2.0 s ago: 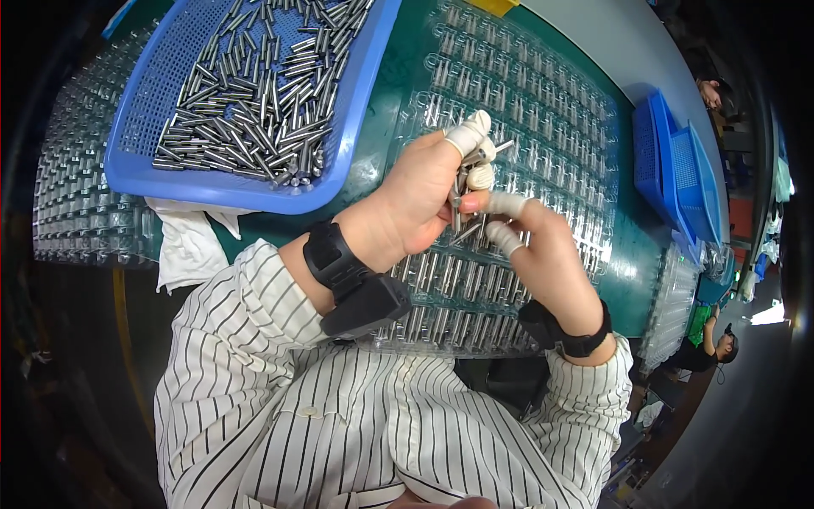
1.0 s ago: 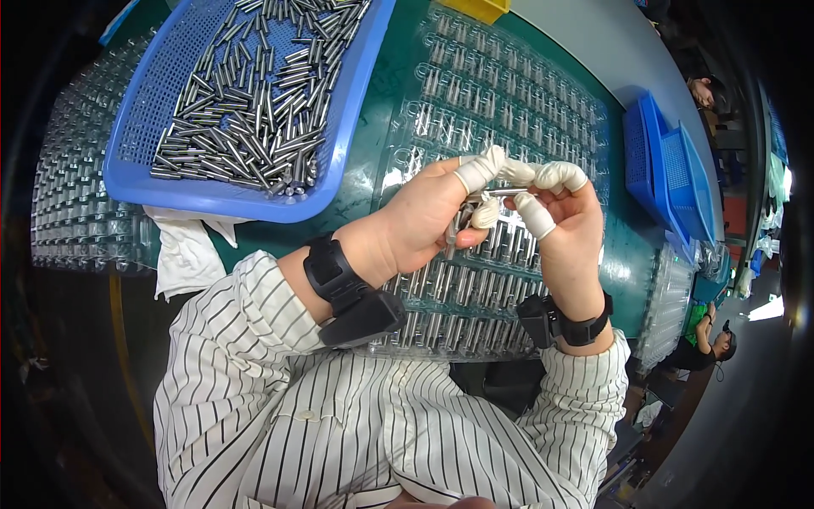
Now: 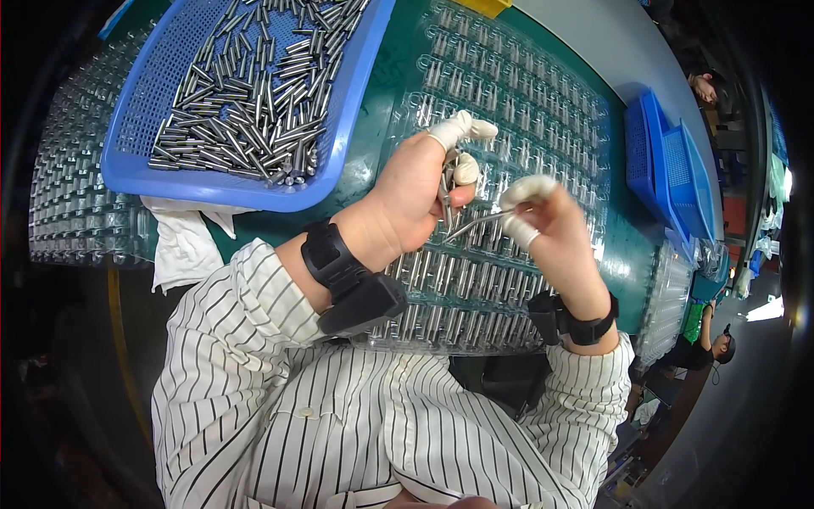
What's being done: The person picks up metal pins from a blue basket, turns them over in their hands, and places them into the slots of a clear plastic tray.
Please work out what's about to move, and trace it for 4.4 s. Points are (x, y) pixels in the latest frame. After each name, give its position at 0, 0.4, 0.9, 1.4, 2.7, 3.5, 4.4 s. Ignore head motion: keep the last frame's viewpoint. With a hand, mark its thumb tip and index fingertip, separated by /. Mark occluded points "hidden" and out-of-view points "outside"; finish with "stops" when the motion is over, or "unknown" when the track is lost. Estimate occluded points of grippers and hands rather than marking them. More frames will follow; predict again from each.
bunch of metal pins: (446, 185) (440, 183) (450, 183) (450, 179) hidden (436, 157) (418, 154)
metal pin: (481, 221) (456, 228) hidden hidden hidden hidden hidden
metal pin: hidden hidden hidden (457, 199) (493, 200) hidden hidden
left hand: (466, 118)/(497, 136) (454, 116)/(485, 135) (460, 118)/(489, 141) (451, 122)/(478, 140) (444, 98)/(463, 123) (431, 108)/(452, 127) (405, 104)/(436, 126)
right hand: (513, 214)/(523, 192) (473, 228)/(470, 213) (483, 230)/(493, 210) (467, 221)/(477, 196) (515, 205)/(515, 190) (438, 207)/(432, 188) (483, 202)/(493, 184)

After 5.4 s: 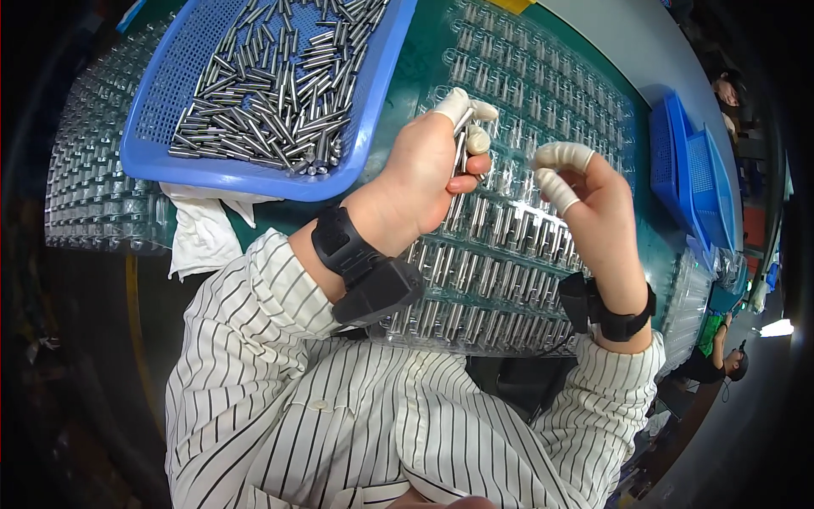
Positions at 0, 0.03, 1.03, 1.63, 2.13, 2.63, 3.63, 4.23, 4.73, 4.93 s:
bunch of metal pins: (462, 143) (463, 144) (498, 176) (495, 197) (458, 121) (449, 135) (442, 131) (449, 125) (465, 125) (472, 126)
metal pin: hidden hidden hidden hidden hidden (466, 145) (483, 191) (459, 208) hidden hidden
left hand: (456, 94)/(486, 115) (460, 95)/(491, 117) (507, 100)/(541, 168) (509, 102)/(542, 185) (444, 48)/(489, 75) (437, 71)/(473, 74) (439, 76)/(462, 72) (448, 72)/(467, 73) (464, 78)/(486, 78) (470, 76)/(495, 80)
right hand: (539, 177)/(537, 158) (541, 176)/(540, 156) (523, 167)/(526, 149) (515, 188)/(528, 162) (478, 200)/(487, 171) (480, 153)/(491, 133) (510, 190)/(517, 159) (487, 192)/(489, 163) (498, 220)/(487, 196) (533, 191)/(526, 168)

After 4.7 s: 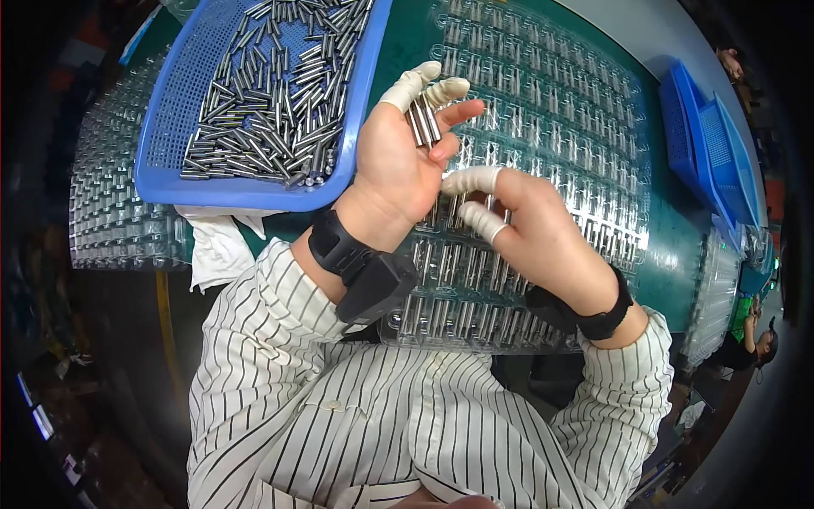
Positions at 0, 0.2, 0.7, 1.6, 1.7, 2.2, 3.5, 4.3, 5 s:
bunch of metal pins: (424, 122) (430, 121) (444, 124) (417, 126) (404, 102) (429, 77) (402, 74) (409, 82) hidden
left hand: (414, 75)/(438, 71) (419, 73)/(447, 71) (431, 74)/(469, 74) (402, 78)/(435, 75) (390, 57)/(426, 53) (400, 30)/(438, 19) (353, 22)/(421, 10) (351, 26)/(441, 18) (441, 72)/(492, 52)
right hand: (468, 214)/(455, 191) (503, 179)/(494, 156) (464, 169)/(470, 133) (477, 153)/(478, 157) (485, 150)/(491, 158) (463, 139)/(475, 130) (451, 125)/(451, 114) (427, 121)/(436, 82) (471, 134)/(466, 123)

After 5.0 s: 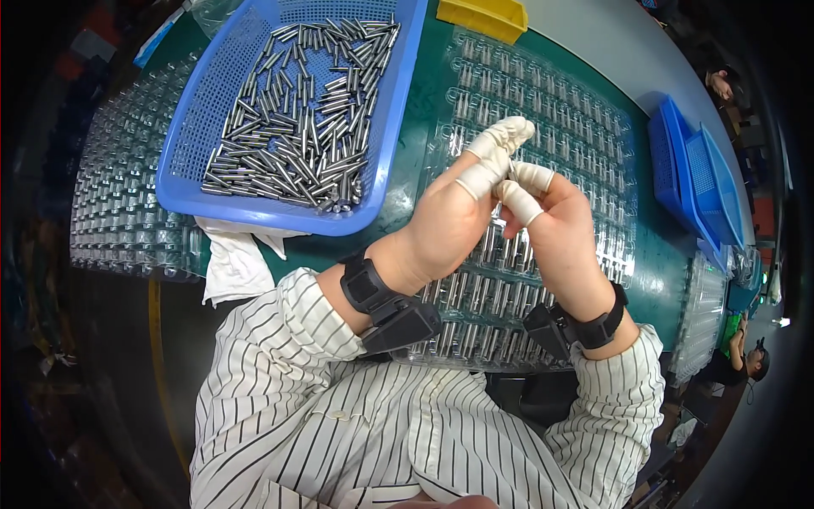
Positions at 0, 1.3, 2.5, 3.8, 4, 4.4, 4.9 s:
left hand: (494, 145)/(523, 126) (387, 86)/(413, 56) (239, 87)/(288, 34) (423, 343)/(365, 258) (423, 359)/(364, 281) (393, 332)/(346, 293) (339, 224)/(328, 236)
right hand: (503, 187)/(496, 176) (494, 183)/(480, 172) (603, 294)/(612, 264) (571, 447)/(582, 425) (567, 447)/(576, 427) (562, 446)/(569, 427) (559, 442)/(567, 424)

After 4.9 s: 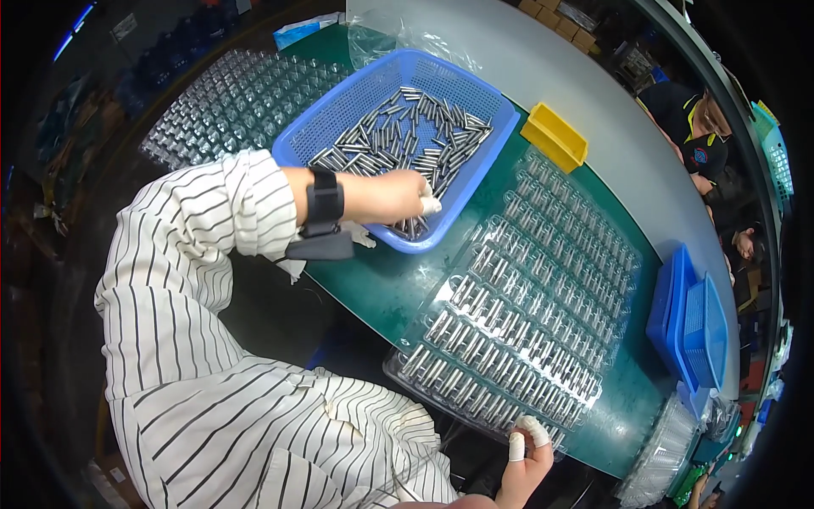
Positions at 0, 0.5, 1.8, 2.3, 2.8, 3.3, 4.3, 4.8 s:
bunch of metal pins: hidden (378, 128) (464, 348) (478, 293) (495, 261) (513, 228) (521, 223) (520, 229)
left hand: (437, 203)/(424, 211) (376, 104)/(389, 118) (480, 303)/(485, 328) (494, 271)/(491, 293) (508, 242)/(512, 258) (516, 208)/(525, 221) (521, 203)/(530, 214) (523, 210)/(531, 225)
right hand: (515, 437)/(525, 422) (511, 431)/(519, 417) (452, 398)/(478, 379) (469, 309)/(468, 289) (496, 263)/(497, 247) (559, 247)/(555, 245) (572, 242)/(571, 233) (541, 246)/(543, 226)

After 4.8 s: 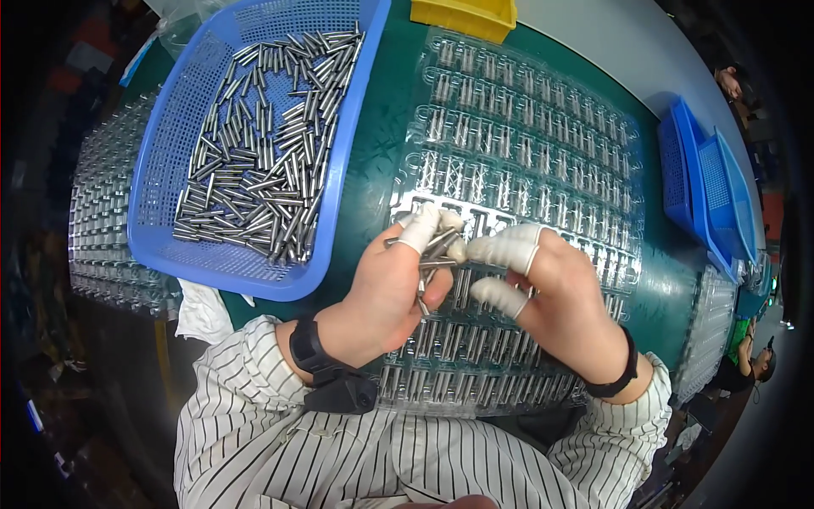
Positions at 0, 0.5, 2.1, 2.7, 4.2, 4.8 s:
bunch of metal pins: (434, 255) (413, 290) (408, 298) (414, 292) (445, 265) (474, 294)
metal pin: hidden hidden (414, 316) (442, 300) hidden hidden
left hand: (427, 207)/(456, 229) (422, 242)/(444, 272) (401, 254)/(428, 270) (406, 254)/(432, 264) (436, 226)/(468, 237) (476, 252)/(503, 268)
right hand: (485, 287)/(478, 246) (445, 312)/(434, 297) (433, 326)/(435, 308) (458, 313)/(463, 295) (547, 293)/(553, 263) (510, 303)/(505, 275)

